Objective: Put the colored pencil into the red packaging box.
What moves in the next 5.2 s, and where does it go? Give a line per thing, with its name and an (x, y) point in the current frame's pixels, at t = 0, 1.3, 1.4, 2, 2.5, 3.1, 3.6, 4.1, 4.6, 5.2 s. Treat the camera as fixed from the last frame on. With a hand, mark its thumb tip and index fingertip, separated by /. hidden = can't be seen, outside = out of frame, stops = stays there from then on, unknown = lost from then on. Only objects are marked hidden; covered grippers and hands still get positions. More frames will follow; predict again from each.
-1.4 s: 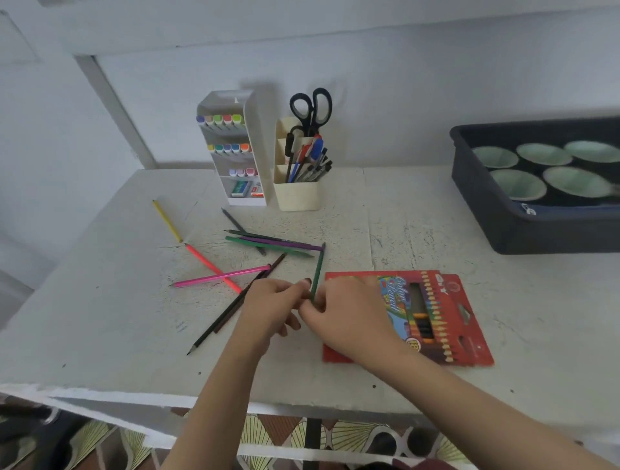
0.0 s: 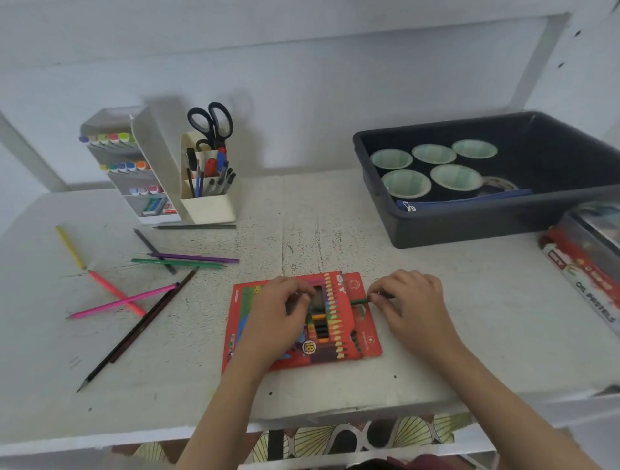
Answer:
red colored pencil box: (302, 322) (288, 322) stops
dark green pencil: (356, 302) (311, 312) (311, 312) hidden hidden hidden hidden hidden hidden hidden
brown pencil: (154, 316) (154, 316) (154, 316) (154, 316) (154, 316) (154, 316) (158, 316) (199, 296) (338, 277) (383, 293)
left hand: (306, 295)/(318, 297) (264, 293)/(277, 286) (270, 296)/(283, 290) (297, 312)/(310, 312) (300, 314)/(310, 312) (198, 307)/(209, 293) (147, 321)/(147, 311) (194, 296)/(198, 294) (284, 300)/(290, 272) (279, 306)/(292, 281)
right hand: (373, 292)/(371, 295) (343, 321)/(330, 286) (343, 316)/(333, 282) (352, 315)/(350, 281) (348, 326)/(350, 287) (286, 304)/(284, 290) (218, 312)/(213, 291) (243, 302)/(230, 277) (367, 279)/(356, 275) (400, 292)/(387, 293)

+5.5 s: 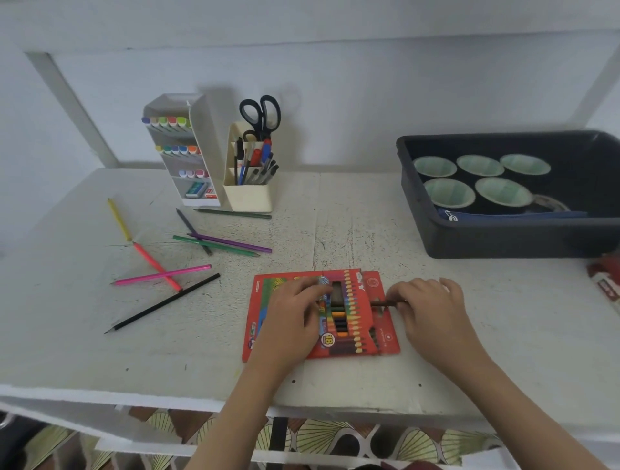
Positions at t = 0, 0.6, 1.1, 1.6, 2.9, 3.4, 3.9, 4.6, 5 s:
brown pencil: (384, 303) (374, 303) (337, 304) hidden hidden hidden hidden hidden hidden
black pencil: (164, 303) (164, 303) (164, 303) (164, 303) (292, 253) (400, 265) (389, 294) (368, 292) (335, 295)
left hand: (311, 301)/(329, 285) (328, 309)/(338, 295) (325, 309)/(333, 291) (307, 300)/(320, 282) (273, 282)/(280, 275) (321, 297)/(318, 276) (320, 297)/(320, 280) (329, 306)/(333, 281) (327, 305)/(332, 280)
right hand: (399, 300)/(385, 299) (387, 317)/(397, 280) (366, 315)/(377, 279) (362, 297)/(372, 262) (286, 277)/(275, 260) (404, 265)/(398, 265) (381, 289)/(372, 286) (367, 299)/(378, 263) (366, 304)/(374, 270)

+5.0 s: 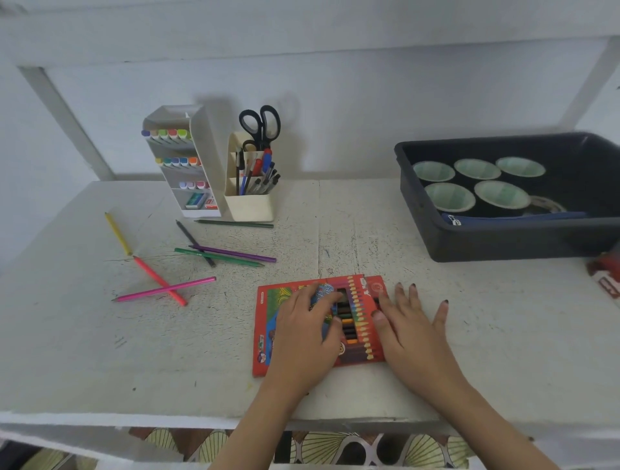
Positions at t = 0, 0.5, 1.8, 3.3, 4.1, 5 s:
red colored pencil box: (328, 323) (326, 325) (314, 326) (327, 326) stops
pink pencil: (165, 289) (165, 289) (309, 258) (404, 288) (382, 299) hidden
left hand: (336, 314)/(340, 288) (328, 311)/(334, 285) (300, 244)/(292, 234) (339, 310)/(343, 304) (335, 306)/(339, 303) (209, 265)/(182, 262)
right hand: (377, 312)/(381, 276) (373, 303)/(391, 258) (323, 274)/(317, 273) (378, 305)/(375, 285) (385, 305)/(405, 275) (339, 291)/(345, 263)

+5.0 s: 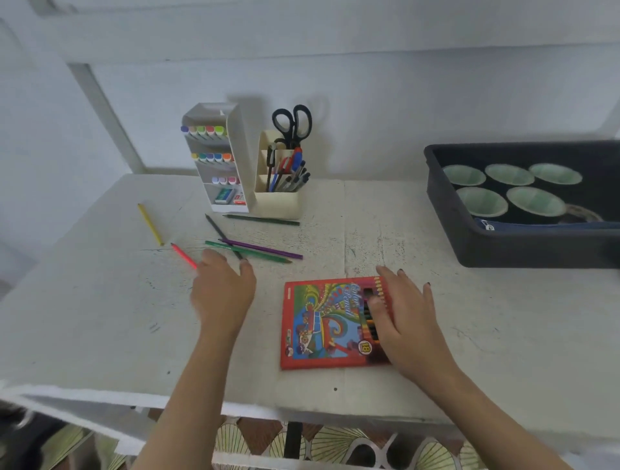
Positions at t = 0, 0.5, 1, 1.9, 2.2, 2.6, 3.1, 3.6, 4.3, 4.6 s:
neon orange-red pencil: (188, 259) (195, 259) (338, 250) (441, 295) (436, 300) (405, 291) (407, 292) (377, 293) hidden hidden
left hand: (240, 259)/(214, 254) (203, 269)/(203, 290) (305, 266)/(307, 269) (344, 299)/(347, 277) (342, 302)/(346, 280) (347, 304)/(349, 283) (356, 305)/(360, 287) (357, 303)/(360, 283) (268, 261)/(278, 247) (264, 254)/(273, 249)
right hand: (370, 289)/(374, 263) (358, 298)/(357, 279) (393, 289)/(384, 252) (471, 309)/(458, 304) (450, 298)/(436, 295) (408, 286)/(393, 284) (421, 295)/(433, 265) (398, 306)/(409, 263) (385, 294)/(391, 259) (381, 293)/(387, 260)

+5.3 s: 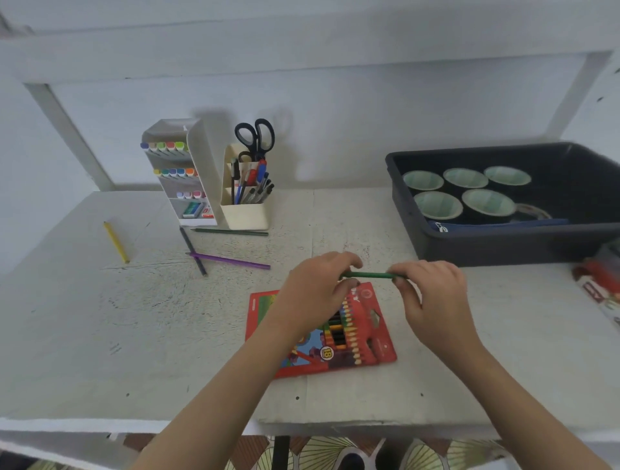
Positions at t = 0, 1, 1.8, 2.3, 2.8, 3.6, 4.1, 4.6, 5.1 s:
green pencil: (374, 275) (399, 296) (367, 286) hidden hidden hidden hidden hidden hidden
purple pencil: (229, 261) (229, 261) (229, 261) (229, 261) (229, 261) (275, 219) (337, 262) (394, 289) (379, 292)
left hand: (354, 275)/(360, 262) (269, 296)/(267, 280) (268, 294)/(267, 277) (269, 295)/(268, 278) (239, 272)/(247, 256) (275, 190)/(283, 157) (313, 244)/(305, 228) (294, 294)/(287, 280) (295, 294)/(289, 282)
right hand: (397, 280)/(390, 277) (415, 293)/(400, 292) (368, 288)/(398, 260) (348, 298)/(368, 263) (357, 293)/(366, 258) (349, 288)/(354, 258) (351, 279)/(349, 271) (418, 295)/(410, 292) (394, 290)/(387, 287)

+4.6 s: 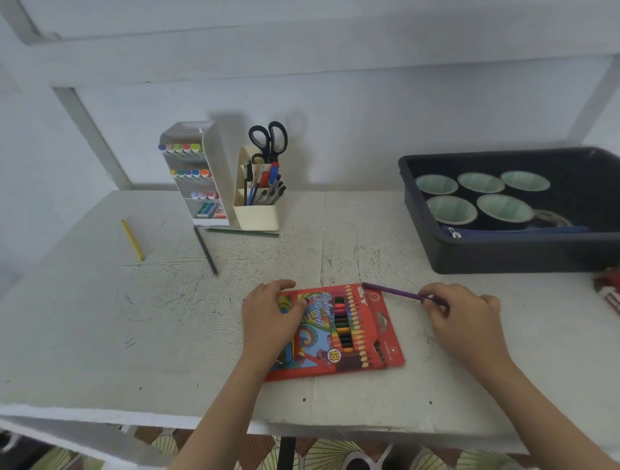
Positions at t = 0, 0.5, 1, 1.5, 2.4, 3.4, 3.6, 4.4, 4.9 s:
purple pencil: (404, 294) (388, 296) (372, 295) hidden hidden hidden hidden hidden hidden
dark gray pencil: (205, 250) (205, 250) (205, 250) (205, 250) (200, 248) (292, 268) (318, 285) (396, 287) (410, 301)
left hand: (304, 296)/(297, 281) (305, 296)/(299, 284) (304, 296)/(303, 288) (305, 296)/(302, 287) (212, 257)/(204, 267) (250, 280)/(253, 279) (274, 285)/(275, 287) (325, 286)/(332, 276) (307, 289)/(310, 284)
right hand: (429, 301)/(421, 297) (405, 295)/(397, 291) (372, 293)/(397, 269) (359, 297)/(383, 266) (321, 298)/(328, 270) (325, 285)/(327, 254) (364, 271)/(371, 253) (422, 301)/(417, 294) (432, 309)/(424, 304)

